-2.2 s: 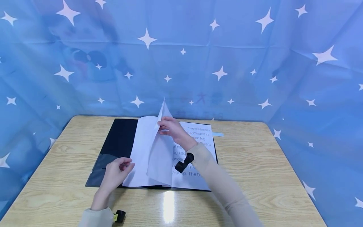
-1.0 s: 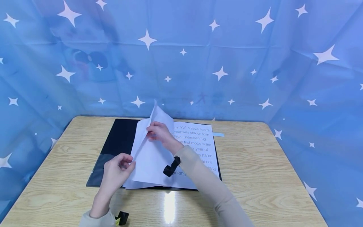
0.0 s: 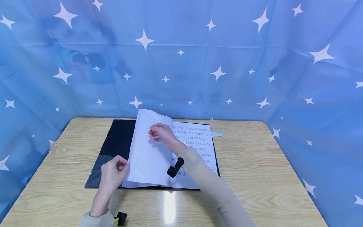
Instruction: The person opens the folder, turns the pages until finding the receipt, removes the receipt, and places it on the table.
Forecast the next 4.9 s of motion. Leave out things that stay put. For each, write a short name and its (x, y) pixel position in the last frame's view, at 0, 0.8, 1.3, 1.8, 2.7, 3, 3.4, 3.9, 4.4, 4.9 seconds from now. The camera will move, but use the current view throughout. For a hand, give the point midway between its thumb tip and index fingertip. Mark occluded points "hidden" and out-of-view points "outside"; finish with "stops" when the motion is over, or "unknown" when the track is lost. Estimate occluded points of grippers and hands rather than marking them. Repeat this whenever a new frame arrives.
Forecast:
white printed page: (197, 149) (197, 149) (197, 149) (197, 149) (197, 149) (197, 149) (197, 149) (190, 152) stops
left hand: (132, 165) (130, 170) (131, 172) (131, 170) (134, 173) stops
right hand: (154, 129) (169, 128) (179, 127) (192, 125) (213, 122) (216, 121) (216, 120) (214, 120) stops

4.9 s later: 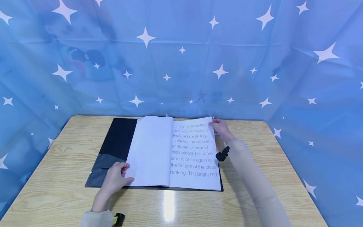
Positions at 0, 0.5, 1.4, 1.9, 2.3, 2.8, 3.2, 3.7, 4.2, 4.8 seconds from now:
white printed page: (194, 152) (194, 151) (193, 150) (192, 149) (189, 148) (186, 146) (181, 145) (176, 144) (169, 145) (160, 148)
right hand: (215, 122) (214, 124) (210, 126) (206, 126) (201, 125) (194, 122) (188, 119) (184, 116) (176, 117) (167, 118)

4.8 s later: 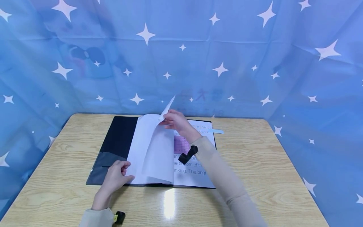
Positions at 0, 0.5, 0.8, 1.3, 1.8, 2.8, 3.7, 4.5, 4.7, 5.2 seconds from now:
white printed page: (161, 146) (156, 146) (154, 146) (153, 146) (153, 146) (153, 146) (151, 147) stops
left hand: (135, 172) (134, 169) (133, 164) (135, 157) (136, 162) (134, 162) (131, 164) (132, 168) stops
right hand: (167, 116) (160, 118) (159, 120) (156, 122) (155, 123) (156, 121) (166, 123) (184, 126) (189, 127) (198, 132)

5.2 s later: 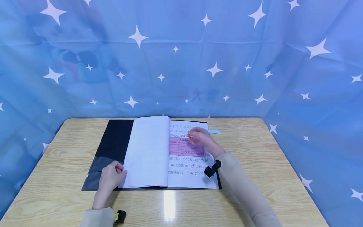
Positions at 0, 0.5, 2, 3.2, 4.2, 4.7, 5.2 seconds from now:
pink paper receipt: (187, 148) (187, 148) (186, 147) (187, 146) (189, 147) (194, 147) (198, 147)
right hand: (193, 133) (202, 137) (203, 143) (205, 141) (209, 140) (213, 140) (216, 140)

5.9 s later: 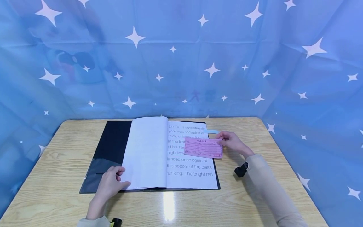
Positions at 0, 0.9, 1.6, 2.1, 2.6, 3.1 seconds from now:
pink paper receipt: (203, 148) (217, 149) (229, 151) (234, 150) stops
right hand: (222, 141) (236, 142) (246, 143) (251, 144) stops

